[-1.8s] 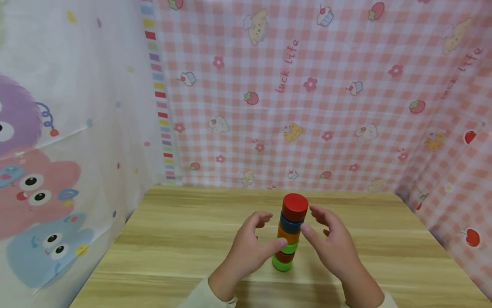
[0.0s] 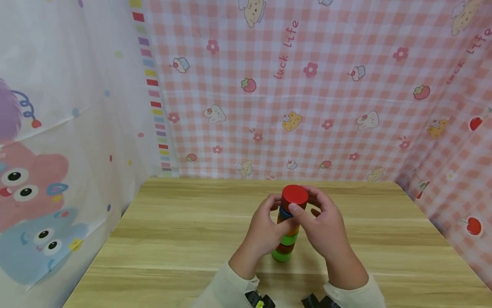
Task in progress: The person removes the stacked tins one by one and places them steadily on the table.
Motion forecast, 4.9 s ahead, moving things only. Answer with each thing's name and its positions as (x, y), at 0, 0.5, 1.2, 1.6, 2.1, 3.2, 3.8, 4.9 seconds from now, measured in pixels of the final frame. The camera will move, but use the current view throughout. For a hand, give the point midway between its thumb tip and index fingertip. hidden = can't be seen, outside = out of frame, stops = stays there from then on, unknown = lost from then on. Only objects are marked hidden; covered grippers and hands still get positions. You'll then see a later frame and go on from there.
red round tin: (294, 197) (303, 193) (312, 188) (312, 188) (312, 189) (308, 193) (307, 196) (303, 203)
right hand: (291, 192) (299, 188) (310, 184) (311, 184) (309, 186) (306, 190) (305, 193) (299, 201)

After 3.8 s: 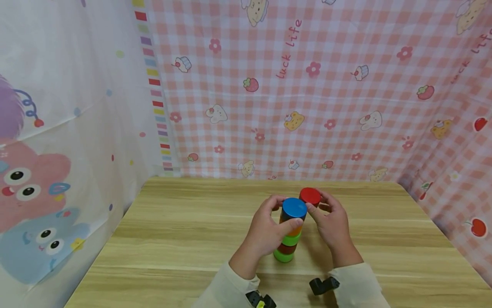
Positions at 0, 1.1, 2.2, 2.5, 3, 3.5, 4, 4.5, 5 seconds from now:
red round tin: (310, 197) (306, 204) (308, 213) (308, 215) (307, 218) stops
right hand: (307, 193) (302, 201) (300, 210) (298, 211) (296, 214) (298, 214) (303, 209) (313, 201) (318, 191)

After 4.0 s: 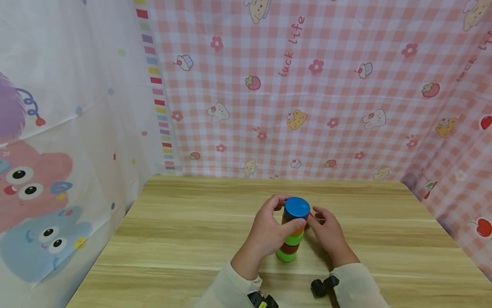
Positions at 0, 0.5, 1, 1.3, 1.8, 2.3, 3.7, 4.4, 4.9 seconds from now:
left hand: (295, 205) (295, 204) (296, 207) (296, 210) (296, 214) stops
right hand: (305, 208) (315, 201) (321, 190) (320, 187) (312, 187) (300, 194) (289, 204) (292, 202) (297, 200)

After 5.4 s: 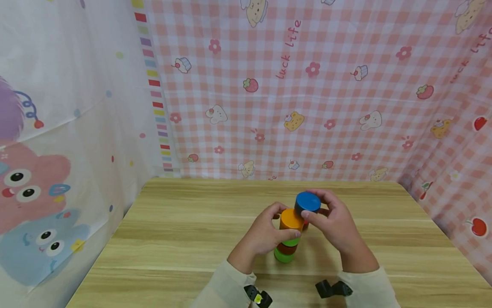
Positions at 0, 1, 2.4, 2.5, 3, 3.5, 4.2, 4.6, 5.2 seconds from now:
blue round tin: (307, 204) (314, 201) (325, 204) (325, 204) (326, 209) (326, 211) (324, 215) (323, 218) (322, 219)
right hand: (300, 199) (306, 195) (318, 197) (319, 197) (320, 202) (320, 205) (318, 209) (317, 211) (317, 213)

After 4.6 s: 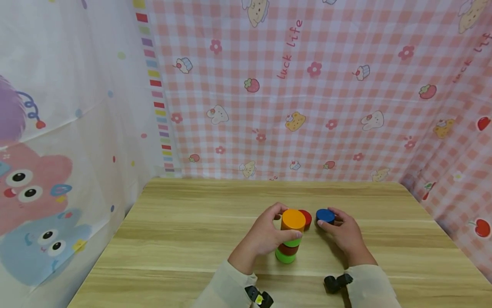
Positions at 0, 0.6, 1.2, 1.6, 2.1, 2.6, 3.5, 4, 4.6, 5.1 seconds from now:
right hand: (319, 211) (318, 214) (323, 207) (329, 204) (334, 192) (326, 186) (297, 203) (292, 210) (288, 216) (288, 216)

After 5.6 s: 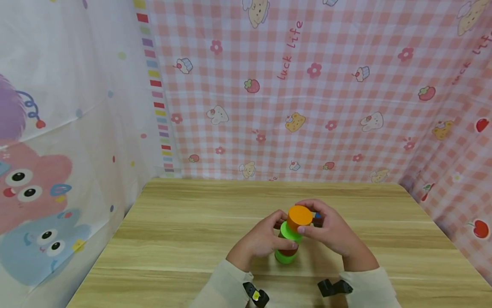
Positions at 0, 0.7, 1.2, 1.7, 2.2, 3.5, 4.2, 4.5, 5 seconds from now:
orange round tin: (300, 218) (309, 213) (317, 210) (324, 208) (332, 207) (347, 211) (348, 217) stops
right hand: (293, 212) (302, 209) (310, 204) (317, 202) (325, 201) (340, 205) (342, 211) (341, 212) (341, 215)

